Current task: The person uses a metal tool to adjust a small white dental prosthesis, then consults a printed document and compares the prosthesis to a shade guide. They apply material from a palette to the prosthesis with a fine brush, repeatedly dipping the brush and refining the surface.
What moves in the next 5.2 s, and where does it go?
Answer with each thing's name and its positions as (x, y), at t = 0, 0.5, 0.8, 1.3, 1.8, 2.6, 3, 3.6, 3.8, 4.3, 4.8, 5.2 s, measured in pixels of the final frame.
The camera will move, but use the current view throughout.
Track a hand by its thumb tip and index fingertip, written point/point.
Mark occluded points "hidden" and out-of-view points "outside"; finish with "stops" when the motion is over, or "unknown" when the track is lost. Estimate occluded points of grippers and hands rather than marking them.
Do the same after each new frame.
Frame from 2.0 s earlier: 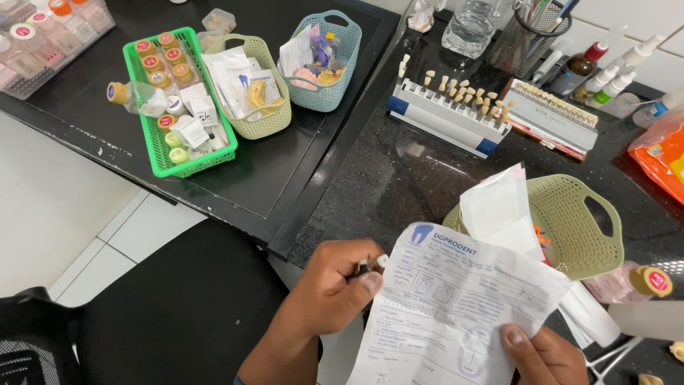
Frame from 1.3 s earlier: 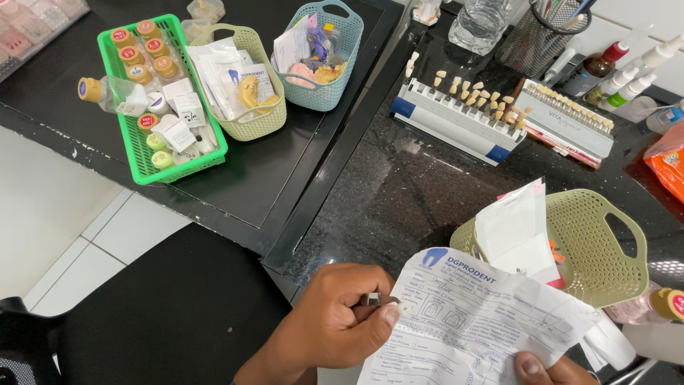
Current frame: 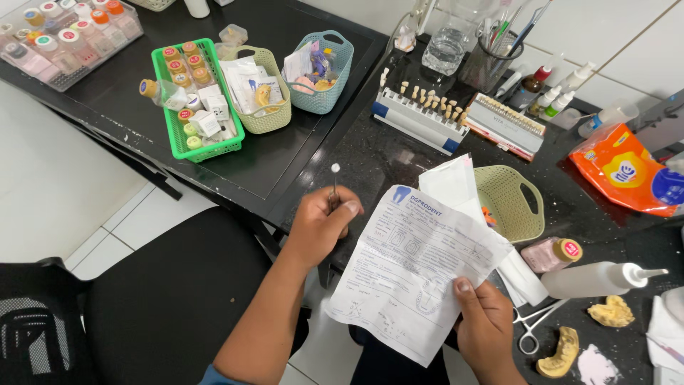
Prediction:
printed dental order form: (411, 273) (421, 274) (414, 273) (409, 280) (403, 283) (398, 288) (394, 291) (456, 310) (565, 199) (521, 160) (515, 167) (514, 161)
metal tweezers holding white dental crown: (335, 190) (351, 63) (361, 58) (366, 64) (365, 61) (367, 76) (370, 78) (375, 83) (379, 87) (378, 83) (383, 87) (386, 86)
left hand: (356, 206)/(361, 212) (360, 66)/(357, 78) (370, 69)/(376, 65) (378, 79)/(383, 77) (379, 79)/(384, 78) (377, 99)/(375, 94) (376, 94)/(372, 95) (380, 95)/(375, 94) (387, 102)/(381, 102) (384, 98)/(380, 93) (389, 95)/(386, 90) (390, 94)/(388, 90)
right hand: (463, 285)/(445, 274) (470, 285)/(451, 270) (464, 284)/(445, 273) (461, 289)/(444, 280) (459, 293)/(439, 284) (450, 292)/(433, 295) (447, 297)/(429, 301) (533, 282)/(509, 256) (562, 125)/(560, 125) (471, 141)/(476, 115) (462, 144)/(478, 128) (468, 143)/(481, 123)

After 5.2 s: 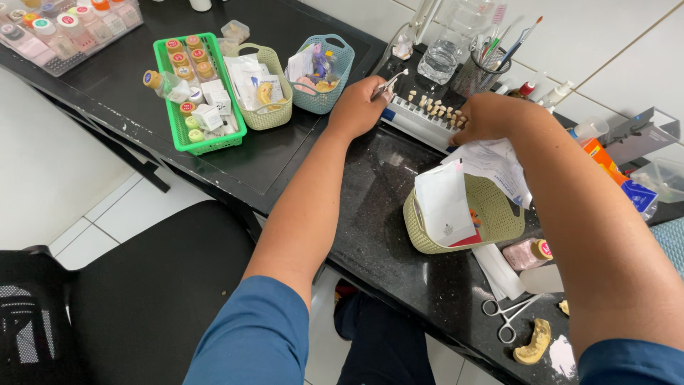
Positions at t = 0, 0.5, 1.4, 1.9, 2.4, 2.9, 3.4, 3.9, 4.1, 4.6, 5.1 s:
printed dental order form: (494, 167) (502, 156) (499, 152) outside outside outside outside outside outside outside outside
metal tweezers holding white dental crown: (387, 86) (388, 85) (344, 61) (384, 327) outside outside outside outside outside outside (335, 244)
grey and blue shade guide holder: (421, 125) (421, 127) (414, 95) (487, 375) outside outside outside outside outside outside (405, 295)
white tooth shade tab set: (391, 89) (390, 91) (369, 52) (471, 256) outside outside outside outside outside outside outside
left hand: (390, 93)/(388, 89) (390, 96)/(387, 94) (367, 68)/(369, 63) (463, 351)/(458, 324) outside outside outside outside outside outside (373, 241)/(371, 241)
right hand: (455, 146)/(468, 130) (451, 108)/(460, 124) (461, 111)/(470, 94) outside outside outside outside outside outside outside outside

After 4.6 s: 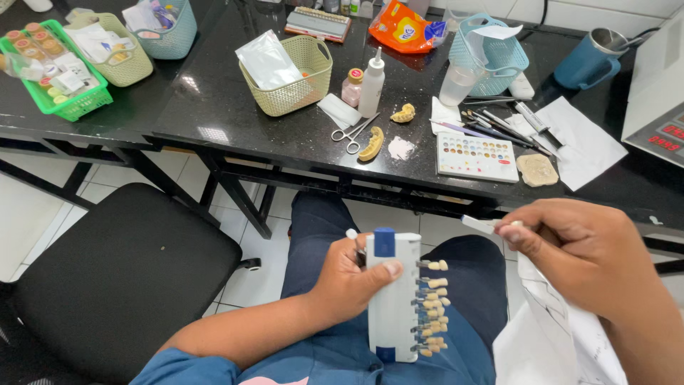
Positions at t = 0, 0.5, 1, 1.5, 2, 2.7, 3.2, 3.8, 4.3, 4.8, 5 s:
printed dental order form: (550, 337) (574, 312) (549, 326) (545, 331) (517, 300) (485, 341) (494, 352) (473, 356) (475, 359) (456, 342) (467, 346)
metal tweezers holding white dental crown: (357, 246) (172, 134) (175, 109) (265, 63) (364, 172) (395, 242) (406, 241) (411, 263) (406, 250) (397, 246) (398, 243)
grey and blue shade guide holder: (393, 296) (231, 137) (217, 120) stops
white tooth shade tab set: (487, 226) (531, 228) (505, 239) (507, 239) (451, 224) (429, 262) (436, 268) (452, 255) (446, 257) (442, 253) (443, 251)
olive green basket with white packet: (285, 77) (285, 77) (285, 77) (291, 70) (297, 59) stops
left hand: (394, 265)/(403, 258) (197, 119)/(206, 126) (214, 103)/(178, 117) (294, 96)/(254, 61) (392, 181)/(393, 181) (413, 259)/(422, 262) (425, 260)/(436, 276) (437, 274)/(449, 273) (435, 274)/(433, 281) (430, 268)/(432, 267) (429, 266)/(430, 265)
right hand: (504, 230)/(504, 227) (543, 234)/(537, 239) (521, 247)/(517, 240) (526, 248)/(520, 239) (467, 230)/(464, 219) (443, 256)/(437, 249) (453, 262)/(445, 247) (453, 264)/(458, 262) (449, 265)/(452, 263) (444, 261)/(448, 259) (444, 257)/(448, 256)

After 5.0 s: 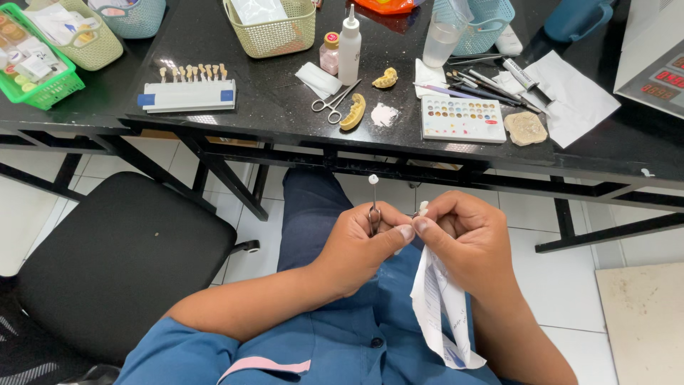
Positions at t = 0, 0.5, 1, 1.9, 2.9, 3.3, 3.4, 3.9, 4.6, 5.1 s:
printed dental order form: (442, 308) (432, 306) (431, 311) (434, 308) (445, 191) outside outside outside stops
metal tweezers holding white dental crown: (374, 209) (376, 209) (366, 202) (357, 214) (253, 205) (243, 218) (240, 215) (255, 185) (423, 197) (356, 180)
white tooth shade tab set: (420, 215) (417, 215) (405, 232) (404, 220) (288, 197) (275, 210) (272, 207) (288, 179) (451, 207) (414, 132)
left hand: (406, 231)/(407, 230) (407, 232)/(405, 229) (396, 221)/(396, 217) (387, 236)/(386, 237) (284, 213)/(284, 217) (270, 224)/(270, 226) (268, 220)/(268, 224) (282, 195)/(283, 200) (441, 214)/(433, 218) (375, 187)/(377, 189)
right hand: (421, 221)/(424, 220) (418, 223)/(422, 220) (415, 231)/(421, 226) (412, 227)/(411, 219) (469, 79)/(459, 113) outside outside outside (449, 218)/(448, 217) (421, 133)/(424, 136)

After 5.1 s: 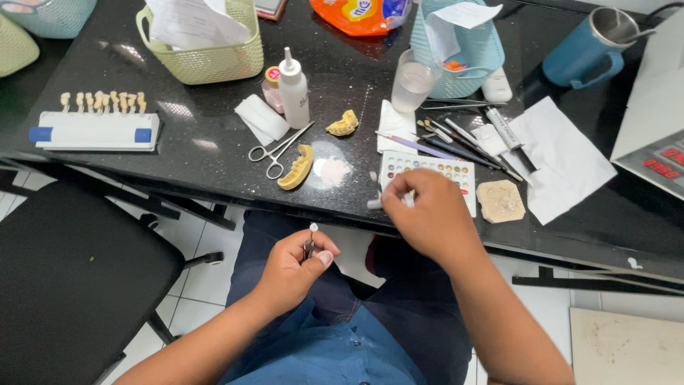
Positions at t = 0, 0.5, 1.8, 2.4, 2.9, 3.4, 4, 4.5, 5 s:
metal tweezers holding white dental crown: (310, 244) (290, 234) (293, 223) (356, 178) (360, 175) (363, 181) (361, 177) stops
white tooth shade tab set: (379, 196) (347, 151) (363, 154) stops
fine brush with dark grey handle: (465, 154) (465, 154) (465, 154) (465, 154) (465, 154) (456, 132) (512, 94) (557, 216) (534, 213)
left hand: (331, 254)/(335, 255) (293, 244)/(307, 249) (295, 229)/(308, 215) (361, 189)/(370, 176) (365, 187)/(374, 173) (366, 190)/(374, 177) (366, 189)/(374, 176) stops
right hand: (388, 196)/(393, 198) (352, 144)/(359, 135) (441, 291)/(433, 281) (469, 144)/(470, 139) (465, 151)/(468, 147) (466, 150)/(471, 138) (528, 119)/(504, 116) (597, 245)/(560, 231) (564, 219)/(535, 223)

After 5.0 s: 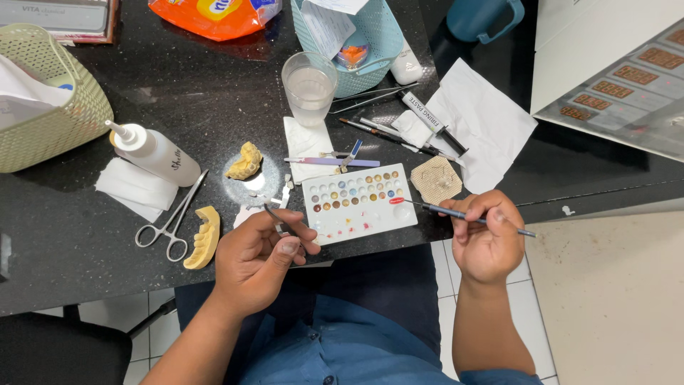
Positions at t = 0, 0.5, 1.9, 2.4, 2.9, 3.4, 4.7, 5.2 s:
metal tweezers holding white dental crown: (280, 225) (277, 223) (286, 227) (285, 224) (287, 226) (286, 225) (291, 226) (297, 233)
fine brush with dark grey handle: (470, 217) (494, 209) (475, 206) (486, 200) (427, 210) (418, 203) (400, 189) (344, 238)
left hand: (292, 240)/(299, 218) (291, 239)/(297, 216) (298, 242)/(304, 220) (296, 241)/(303, 218) (288, 243)/(298, 219) (284, 240)/(299, 215) (290, 242)/(301, 218) (299, 255)/(303, 220)
right hand: (499, 212)/(473, 221) (495, 211)/(490, 203) (451, 208)/(455, 203) (480, 191)/(475, 190) (444, 185)/(441, 177) (405, 188)/(428, 185) (389, 184)/(405, 179) (367, 223)/(388, 214)

